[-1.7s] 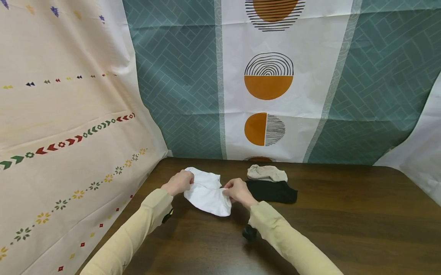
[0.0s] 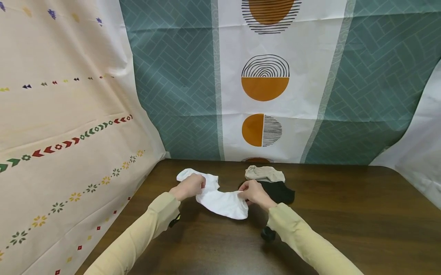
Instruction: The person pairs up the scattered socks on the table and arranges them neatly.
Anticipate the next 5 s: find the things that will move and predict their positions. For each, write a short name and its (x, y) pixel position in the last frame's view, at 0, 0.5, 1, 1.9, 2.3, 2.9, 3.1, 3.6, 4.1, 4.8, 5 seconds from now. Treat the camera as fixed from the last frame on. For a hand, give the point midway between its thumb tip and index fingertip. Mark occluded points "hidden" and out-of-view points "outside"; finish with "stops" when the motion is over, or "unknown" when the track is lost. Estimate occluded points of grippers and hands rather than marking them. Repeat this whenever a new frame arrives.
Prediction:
white ankle sock: (223, 203) (230, 205) (235, 206) (247, 210) (252, 210) (261, 212) (263, 213) (270, 215) (271, 218) stops
left hand: (197, 190) (203, 193) (208, 196) (219, 201) (224, 201) (232, 206) (234, 206) (240, 208) stops
right hand: (237, 196) (244, 197) (251, 198) (261, 200) (267, 201) (275, 203) (278, 203) (284, 205) (286, 208) stops

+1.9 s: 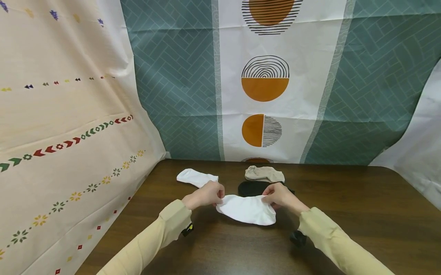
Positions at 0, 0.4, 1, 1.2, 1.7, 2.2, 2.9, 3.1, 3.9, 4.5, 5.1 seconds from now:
white ankle sock: (247, 209) (252, 210) (261, 212) (263, 213) (269, 215) (271, 217) (271, 218) (271, 219) (280, 215) stops
left hand: (219, 201) (224, 201) (232, 206) (234, 206) (240, 208) (240, 211) (241, 211) (240, 209) (222, 195) (207, 187) (194, 182)
right hand: (261, 200) (267, 201) (275, 203) (278, 203) (284, 205) (286, 208) (288, 209) (288, 207) (262, 193) (234, 188) (217, 189)

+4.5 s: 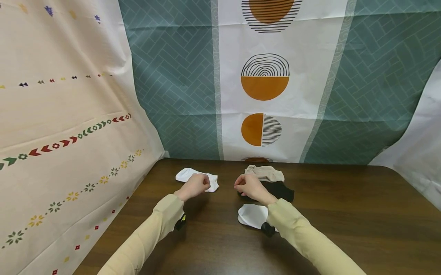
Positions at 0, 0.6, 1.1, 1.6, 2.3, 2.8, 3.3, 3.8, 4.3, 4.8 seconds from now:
white ankle sock: (197, 175) (197, 175) (199, 178) (198, 178) (200, 185) (201, 191) (202, 196) (199, 196) stops
left hand: (206, 187) (193, 182) (191, 183) (192, 188) (192, 193) (193, 199) (193, 200) (181, 185) (176, 184) (174, 187)
right hand: (233, 188) (216, 189) (205, 196) (204, 198) (204, 204) (209, 216) (211, 207) (219, 197) (214, 199) (215, 199)

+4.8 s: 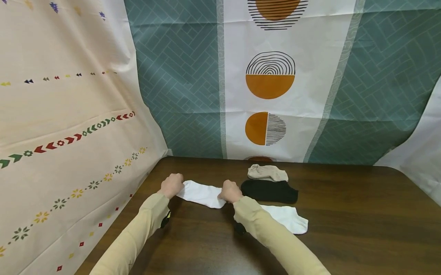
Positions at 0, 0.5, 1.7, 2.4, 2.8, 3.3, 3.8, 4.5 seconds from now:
white ankle sock: (202, 194) (201, 194) (199, 194) (200, 194) (201, 194) (207, 191) (213, 189) (222, 190)
left hand: (178, 186) (176, 185) (175, 186) (178, 183) (180, 183) (184, 182) (189, 181) (197, 180)
right hand: (219, 198) (220, 199) (221, 196) (219, 196) (219, 193) (225, 189) (233, 188) (241, 189)

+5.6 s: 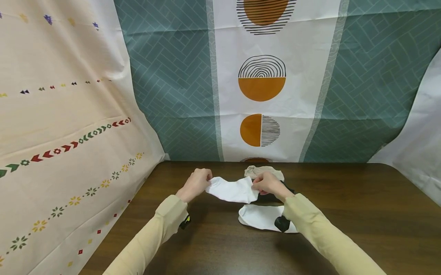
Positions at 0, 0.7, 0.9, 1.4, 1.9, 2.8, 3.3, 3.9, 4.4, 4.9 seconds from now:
white ankle sock: (232, 190) (243, 192) (246, 191) (253, 194) (261, 197) (268, 208) (270, 211) (270, 215) (271, 216) hidden
left hand: (207, 181) (215, 182) (218, 183) (224, 185) (231, 189) (239, 199) (242, 203) (242, 206) (241, 208) unknown
right hand: (251, 188) (262, 189) (265, 190) (273, 192) (281, 195) (290, 205) (293, 208) (293, 212) (294, 214) unknown

